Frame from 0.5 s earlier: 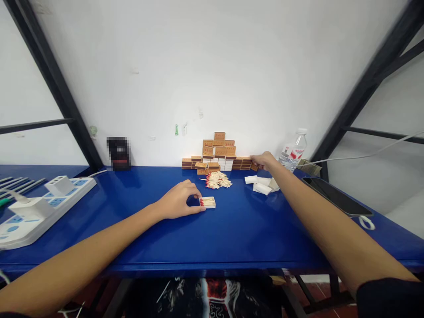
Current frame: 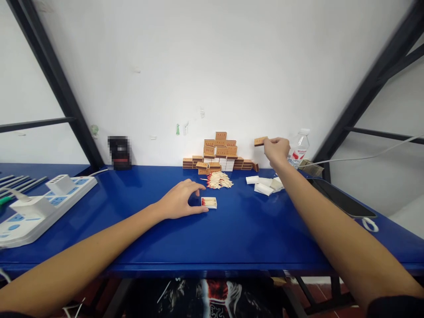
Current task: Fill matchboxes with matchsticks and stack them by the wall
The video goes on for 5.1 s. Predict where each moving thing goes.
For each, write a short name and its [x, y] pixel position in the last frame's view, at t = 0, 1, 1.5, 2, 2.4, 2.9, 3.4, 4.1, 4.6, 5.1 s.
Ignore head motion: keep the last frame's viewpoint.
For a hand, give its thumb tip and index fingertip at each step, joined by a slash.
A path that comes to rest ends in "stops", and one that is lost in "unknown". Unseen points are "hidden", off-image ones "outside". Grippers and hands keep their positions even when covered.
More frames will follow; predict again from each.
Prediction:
orange-brown matchbox sleeve: [260, 141] [198, 179] [195, 177] [197, 178] [200, 182] [199, 184] [198, 185] [199, 184] [202, 183] [204, 182]
white matchbox tray filled with matches: [209, 202] [208, 203] [206, 203] [215, 194] [217, 181] [215, 184] [213, 185] [212, 183] [213, 181] [208, 182]
left hand: [208, 210]/[207, 191] [196, 185]/[194, 176] [195, 182]/[192, 174] [196, 185]/[193, 176] [197, 187]/[198, 181] [197, 188]/[200, 179] [195, 189]/[201, 180] [195, 188]/[199, 180] [196, 188]/[198, 181] [201, 186]/[200, 179]
right hand: [258, 142]/[259, 145] [217, 213]/[216, 204] [204, 215]/[209, 201] [215, 201]/[220, 194] [219, 187]/[218, 179] [219, 189]/[212, 180] [219, 189]/[212, 181] [214, 184]/[211, 179] [215, 181]/[213, 178] [208, 184]/[208, 176]

